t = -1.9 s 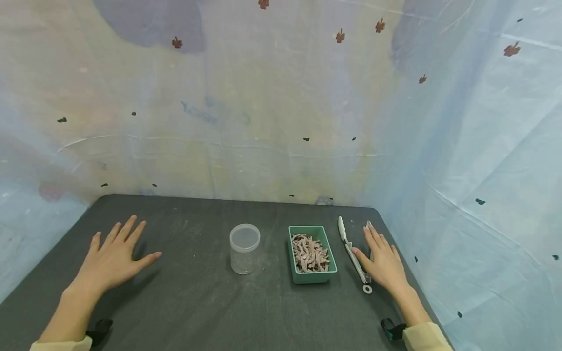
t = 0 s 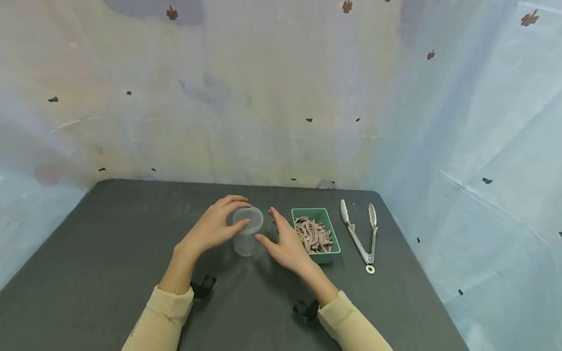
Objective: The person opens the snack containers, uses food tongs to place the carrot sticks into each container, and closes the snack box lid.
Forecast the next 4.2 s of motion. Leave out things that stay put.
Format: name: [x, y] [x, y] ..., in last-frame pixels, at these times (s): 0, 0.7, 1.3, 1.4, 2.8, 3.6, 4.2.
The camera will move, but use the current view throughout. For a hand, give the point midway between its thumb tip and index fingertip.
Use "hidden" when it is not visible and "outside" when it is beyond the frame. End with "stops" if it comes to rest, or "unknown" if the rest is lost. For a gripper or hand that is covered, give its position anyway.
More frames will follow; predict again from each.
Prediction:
right hand: [260, 221] [247, 229] stops

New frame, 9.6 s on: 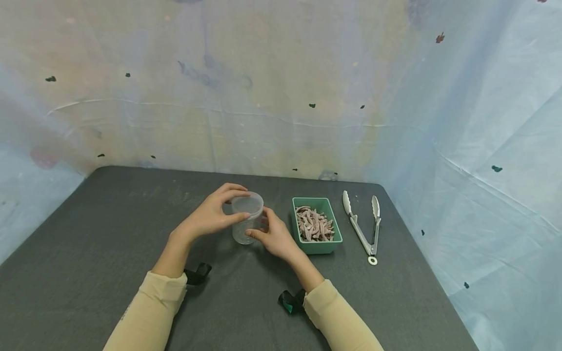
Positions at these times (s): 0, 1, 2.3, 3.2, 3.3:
translucent round plastic lid: [248, 204] [234, 189] [205, 217] stops
left hand: [245, 207] [232, 192] [204, 217] [212, 208] [216, 204]

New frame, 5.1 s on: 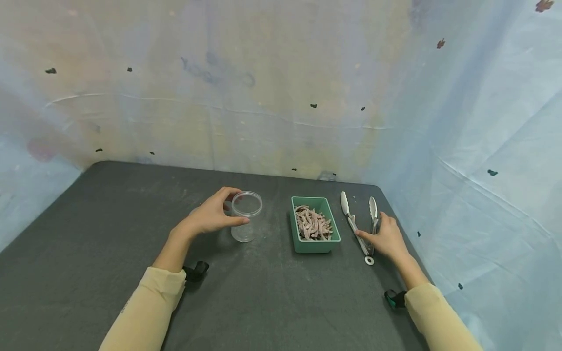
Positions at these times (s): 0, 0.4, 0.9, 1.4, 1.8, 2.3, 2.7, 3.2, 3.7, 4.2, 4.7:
white-tipped metal food tongs: [363, 226] [362, 226] [363, 226] [371, 223] [374, 223] [381, 219] [376, 218] [365, 219] [357, 224] [351, 222] [347, 220]
right hand: [366, 222] [365, 227] [366, 226] [371, 224] [374, 222] [381, 219] [375, 221] [364, 223] [357, 226] [351, 225] [346, 221]

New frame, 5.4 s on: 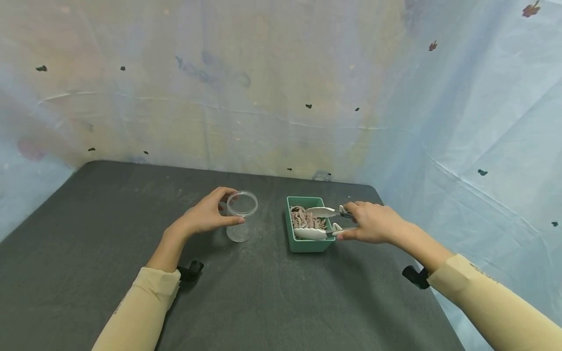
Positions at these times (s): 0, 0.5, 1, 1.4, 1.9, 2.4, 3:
small bunch of pale snack sticks: hidden hidden [309, 220] [308, 221] [307, 217] [306, 208] [305, 200]
right hand: [337, 222] [342, 222] [342, 224] [344, 225] [347, 226] [349, 223] [349, 221]

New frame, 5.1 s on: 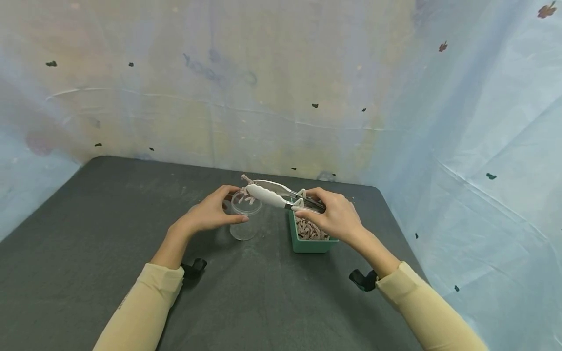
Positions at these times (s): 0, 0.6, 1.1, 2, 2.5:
white-tipped metal food tongs: [293, 200] [287, 200] [285, 199] [280, 195] [280, 197]
small bunch of pale snack sticks: [249, 192] [245, 198] [245, 199] [244, 203] [244, 230]
right hand: [297, 205] [289, 204] [288, 202] [282, 196] [283, 196]

